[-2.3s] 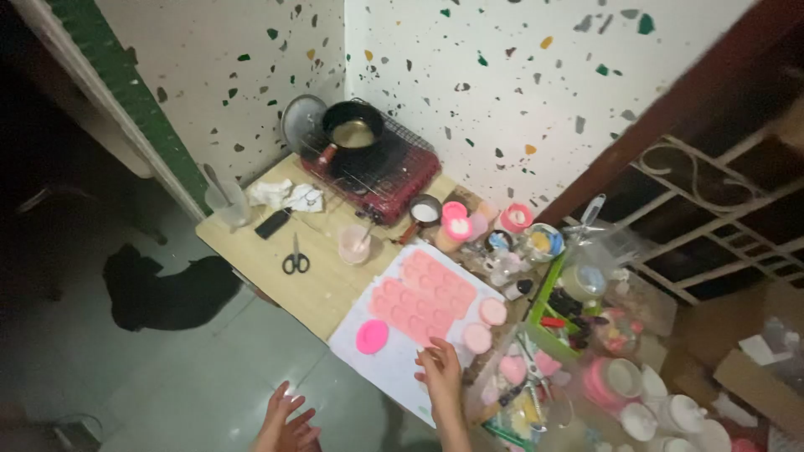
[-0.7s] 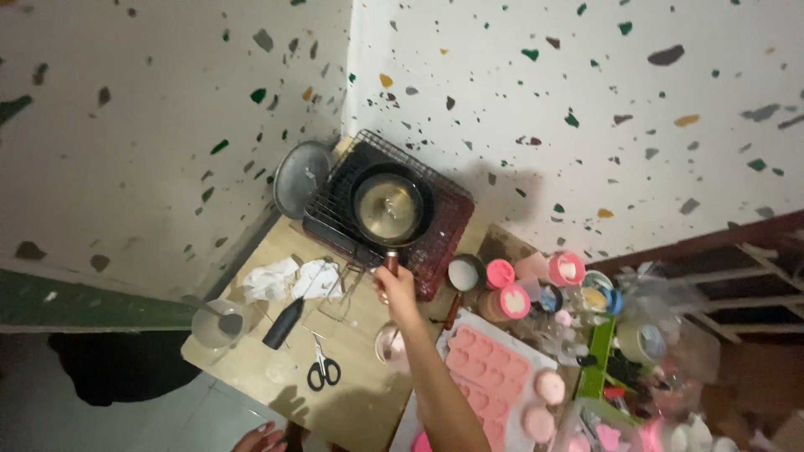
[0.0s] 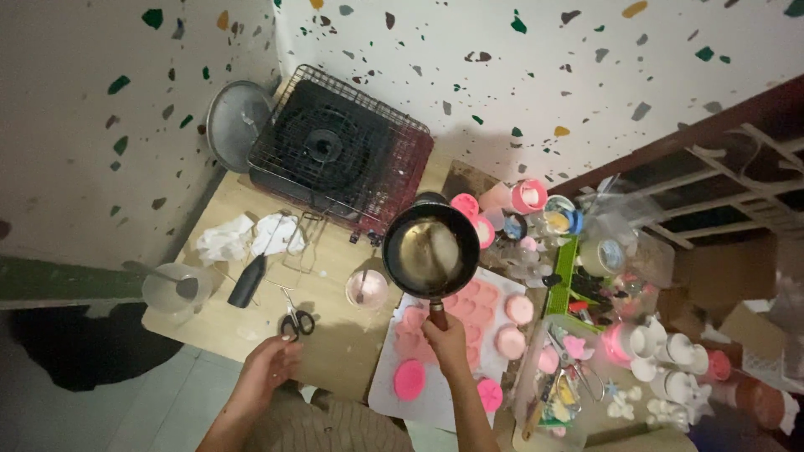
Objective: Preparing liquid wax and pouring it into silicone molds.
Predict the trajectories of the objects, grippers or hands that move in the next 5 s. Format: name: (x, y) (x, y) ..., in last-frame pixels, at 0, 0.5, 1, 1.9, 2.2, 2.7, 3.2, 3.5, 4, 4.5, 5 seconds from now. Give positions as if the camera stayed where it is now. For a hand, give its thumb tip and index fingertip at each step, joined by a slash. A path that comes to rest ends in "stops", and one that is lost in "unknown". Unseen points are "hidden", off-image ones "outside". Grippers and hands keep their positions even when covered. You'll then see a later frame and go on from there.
black saucepan with wooden handle: (431, 250) (427, 272) (418, 275) (421, 273) (424, 271) (424, 225) (349, 139) (337, 117) (333, 125) stops
small plastic measuring cup: (367, 289) (367, 289) (367, 289) (367, 289) (367, 289) (367, 289) (367, 289) (367, 289) (367, 289) (339, 274) (346, 284)
small metal spoon: (363, 284) (363, 284) (363, 284) (363, 284) (363, 284) (363, 284) (363, 284) (363, 284) (340, 256) (350, 275) (358, 291)
left hand: (283, 336)/(293, 338) (303, 331)/(315, 332) (293, 305)/(319, 309) (279, 308)/(303, 311) (273, 319)/(297, 321) (277, 334)/(296, 333) (282, 361)/(286, 354) (300, 374)/(303, 362) (340, 337)/(323, 295) (357, 310)/(356, 266) (354, 307)/(357, 271)
right hand: (426, 323)/(427, 327) (419, 342)/(422, 347) (414, 343)/(420, 343) (415, 340)/(421, 349) (420, 345)/(422, 349) (427, 300)/(428, 304) (351, 203)/(355, 212) (329, 175)/(337, 189) (356, 267)/(356, 262) (363, 290)/(361, 279) (370, 296)/(373, 298)

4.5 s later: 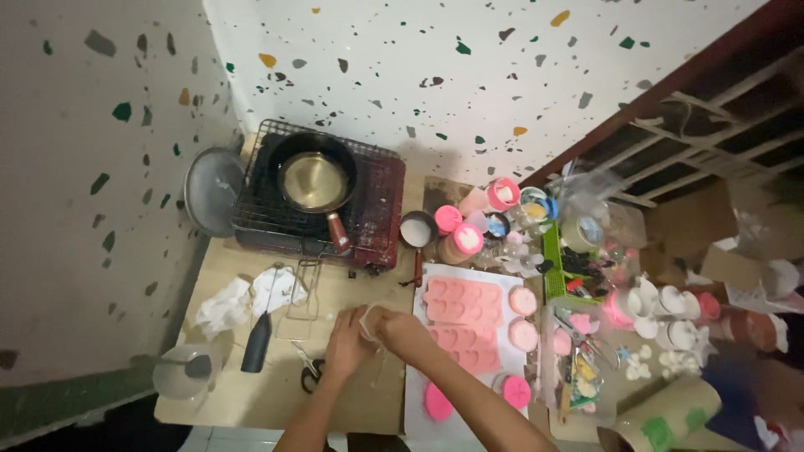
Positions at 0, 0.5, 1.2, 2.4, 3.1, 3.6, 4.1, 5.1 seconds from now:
small plastic measuring cup: (372, 323) (374, 327) (377, 330) (373, 331) (373, 330) (383, 330) (402, 326) (402, 326)
small metal spoon: (374, 319) (383, 330) (382, 326) hidden hidden hidden (435, 319) (435, 319)
small clear bottle with white label: hidden hidden hidden hidden hidden hidden (543, 269) (504, 352)
left hand: (376, 348)/(365, 305) (373, 345)/(366, 310) (371, 350)/(365, 312) (372, 352)/(364, 312) (372, 352)/(363, 315) (375, 351)/(369, 311) (382, 400)/(380, 375) (503, 375)/(504, 337)
right hand: (379, 327)/(374, 316) (387, 330)/(390, 332) (394, 326)/(393, 327) (383, 334)/(390, 332) (377, 335)/(382, 330) (444, 316)/(444, 301) (538, 267)/(551, 256) (534, 345)/(550, 361)

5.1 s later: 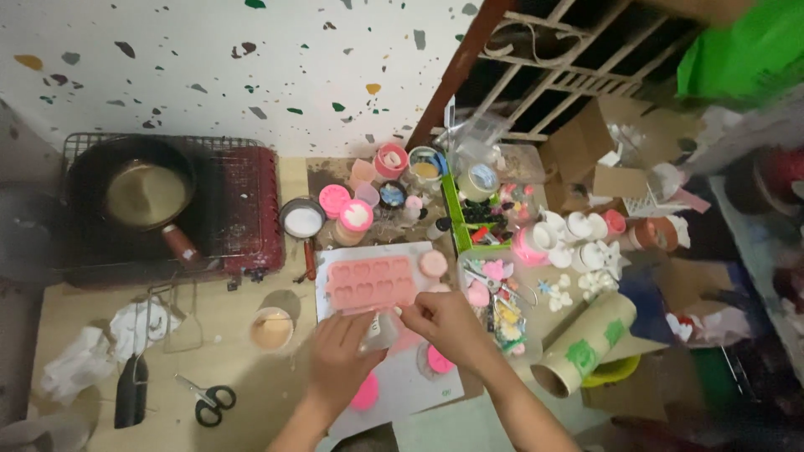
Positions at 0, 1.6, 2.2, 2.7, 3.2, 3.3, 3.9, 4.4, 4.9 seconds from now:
small clear bottle with white label: (377, 329) (234, 395) (244, 352) (232, 364) (250, 365) (251, 364) (251, 350) (240, 334) (211, 333)
thin clear dropper: hidden hidden (345, 321) (316, 340) (282, 358) (282, 358) (285, 339) (309, 318) (321, 334)
left hand: (382, 354)/(372, 315) (240, 411)/(217, 391) (261, 364)/(231, 342) (237, 381)/(221, 353) (248, 384)/(237, 349) (248, 384)/(238, 349) (248, 369)/(238, 334) (243, 353)/(231, 318) (219, 350)/(200, 318)
right hand: (404, 313)/(427, 325) (504, 212)/(509, 208) (354, 320)/(352, 315) (350, 335)/(346, 334) (295, 355)/(295, 350) (293, 355)/(294, 350) (294, 339)/(293, 335) (325, 316)/(323, 315) (341, 334)/(341, 333)

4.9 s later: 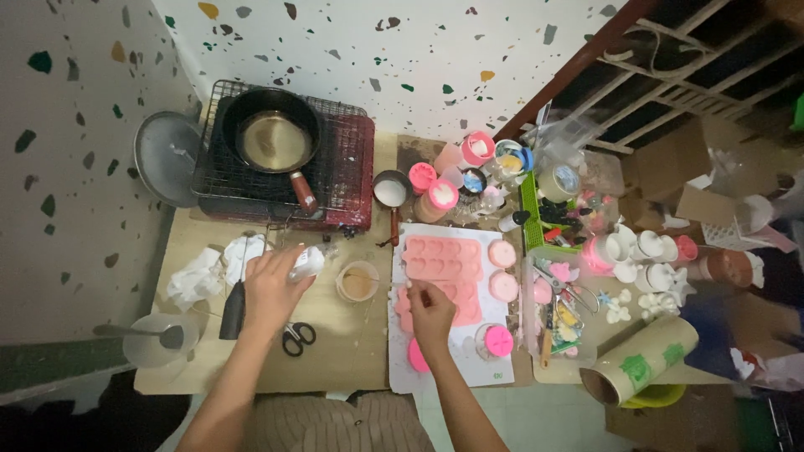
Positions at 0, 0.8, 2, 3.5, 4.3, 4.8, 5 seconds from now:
small clear bottle with white label: (308, 261) (306, 270) (324, 277) (366, 246) (405, 253) (427, 252) (422, 269)
thin clear dropper: (394, 284) (418, 278) (382, 271) hidden hidden hidden hidden
left hand: (311, 278)/(302, 246) (312, 285)/(306, 253) (324, 291)/(321, 257) (347, 270)/(331, 241) (384, 284)/(363, 258) (396, 276)/(377, 247) (393, 289)/(378, 256)
right hand: (413, 287)/(412, 286) (436, 276)/(432, 268) (402, 269)/(398, 265) (473, 280)/(469, 278) (556, 221)/(575, 206) (465, 353)/(468, 333) (455, 344)/(455, 327)

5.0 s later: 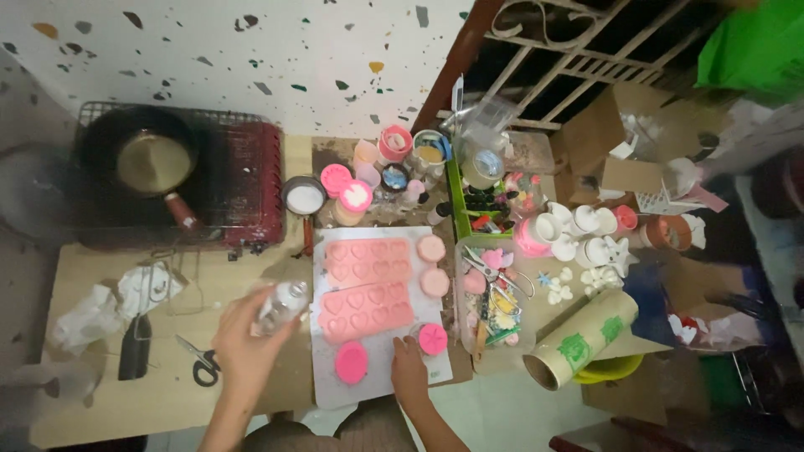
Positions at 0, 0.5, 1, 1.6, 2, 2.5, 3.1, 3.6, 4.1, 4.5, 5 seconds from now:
small metal spoon: (270, 295) (270, 295) (270, 295) (270, 295) (270, 295) (270, 295) (270, 293) (253, 315) (408, 336) (408, 318) (408, 318)
small clear bottle with white label: (280, 308) (314, 322) (330, 316) (358, 293) (410, 245) (449, 178) (429, 191) (412, 202) stops
small bottle cap: hidden (363, 310) (373, 306) (389, 291) hidden hidden hidden hidden hidden hidden hidden
black handheld milk frother: (134, 348) (134, 348) (134, 348) (134, 348) (134, 348) (134, 348) (134, 348) (134, 348) (131, 347) (175, 394) (203, 395)
crumpled white tissue: (148, 288) (148, 288) (148, 288) (148, 288) (148, 288) (148, 288) (148, 288) (148, 288) (148, 288) (154, 325) (108, 316)
left hand: (294, 319)/(270, 287) (323, 337)/(313, 304) (331, 334)/(326, 300) (354, 320)/(350, 286) (392, 289)/(382, 249) (288, 344)/(283, 332) (253, 342)/(228, 329) (187, 361)/(151, 367) (156, 348)/(120, 356) (184, 385)/(183, 388) (208, 390)/(239, 389)
right hand: (398, 358)/(397, 339) (367, 321)/(363, 299) (373, 318)/(370, 297) (394, 304)/(397, 290) (433, 257)/(432, 239) (450, 180)/(457, 174) (288, 305)/(289, 283) (286, 336)/(275, 325) (424, 345)/(422, 338) (381, 358)/(379, 357) (207, 419)/(216, 382)

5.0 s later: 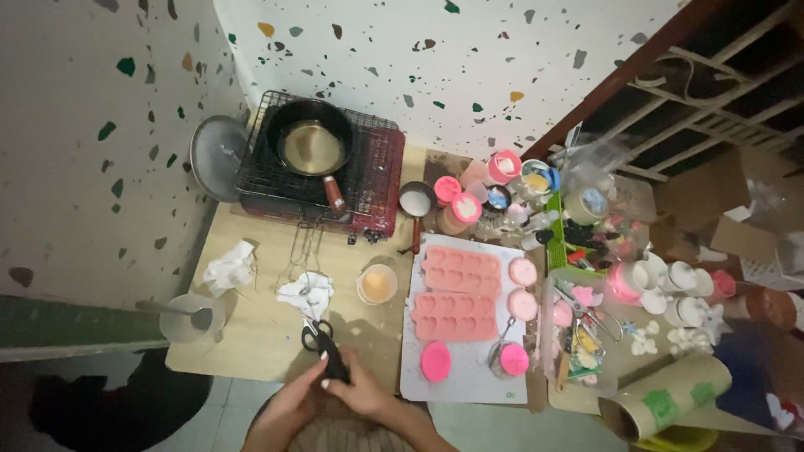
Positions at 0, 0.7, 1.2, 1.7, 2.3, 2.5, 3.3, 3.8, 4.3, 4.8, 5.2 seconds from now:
small plastic measuring cup: (376, 284) (376, 284) (376, 284) (376, 284) (380, 294) (380, 287) (388, 288) (389, 288) (389, 289) stops
black handheld milk frother: (332, 360) (424, 363) (425, 320) (442, 328) (462, 301) (414, 290) (419, 286) (419, 295) (415, 313) (430, 303) (432, 305)
left hand: (318, 359)/(340, 366) (321, 305)/(322, 298) (407, 306)/(419, 302) (413, 321)/(422, 324) (386, 309)/(369, 276) (387, 302)/(372, 271) (397, 302)/(384, 271) (397, 308)/(380, 266) stops
right hand: (327, 383)/(334, 353) (436, 361)/(410, 359) (423, 331)/(425, 321) (439, 333)/(443, 332) (459, 314)/(473, 296) (409, 304)/(420, 283) (406, 296)/(416, 275) (404, 311)/(414, 283) (407, 323)/(419, 293) (415, 316)/(426, 287) (418, 314)/(429, 289)

